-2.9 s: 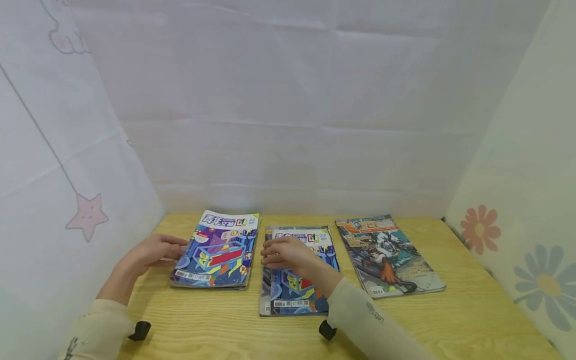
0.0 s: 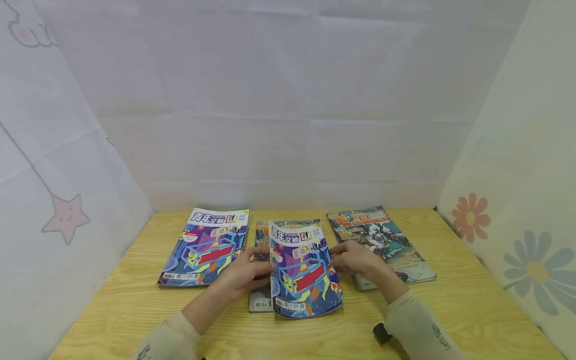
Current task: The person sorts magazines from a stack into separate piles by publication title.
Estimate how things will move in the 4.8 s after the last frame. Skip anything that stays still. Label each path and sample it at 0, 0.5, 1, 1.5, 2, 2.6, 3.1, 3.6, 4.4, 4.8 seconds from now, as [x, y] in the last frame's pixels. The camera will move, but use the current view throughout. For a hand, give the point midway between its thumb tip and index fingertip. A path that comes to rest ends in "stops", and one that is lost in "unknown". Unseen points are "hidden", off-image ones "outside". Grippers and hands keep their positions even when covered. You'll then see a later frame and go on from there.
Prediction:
purple illustrated magazine: [301, 268] [299, 264] [287, 256] [265, 246] [242, 242] [212, 240] [208, 244] [206, 245] stops
left hand: [264, 257] [260, 255] [245, 248] [223, 240] [203, 238] [177, 235] [173, 237] [166, 236] [229, 243] [245, 252]
right hand: [322, 257] [319, 252] [311, 246] [295, 242] [271, 238] [243, 240] [236, 241] [258, 238] [311, 253] [323, 260]

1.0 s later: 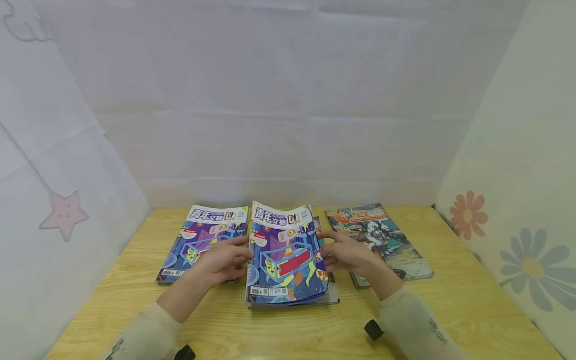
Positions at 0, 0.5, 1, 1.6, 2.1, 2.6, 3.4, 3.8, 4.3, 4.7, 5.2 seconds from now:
purple illustrated magazine: [286, 253] [265, 243] [241, 240] [212, 238] [207, 241] [205, 243] stops
comic magazine with orange title: [331, 289] [331, 289] [331, 289] [331, 289] [331, 289] [331, 289] [331, 289] [331, 289] [295, 266] [299, 269] [297, 263]
left hand: [244, 245] [222, 237] [202, 235] [176, 233] [172, 235] [166, 233] [228, 240] [244, 249] [251, 250] [255, 250] [260, 243]
right hand: [310, 243] [294, 240] [270, 236] [242, 238] [235, 238] [257, 235] [310, 250] [322, 257] [320, 262] stops

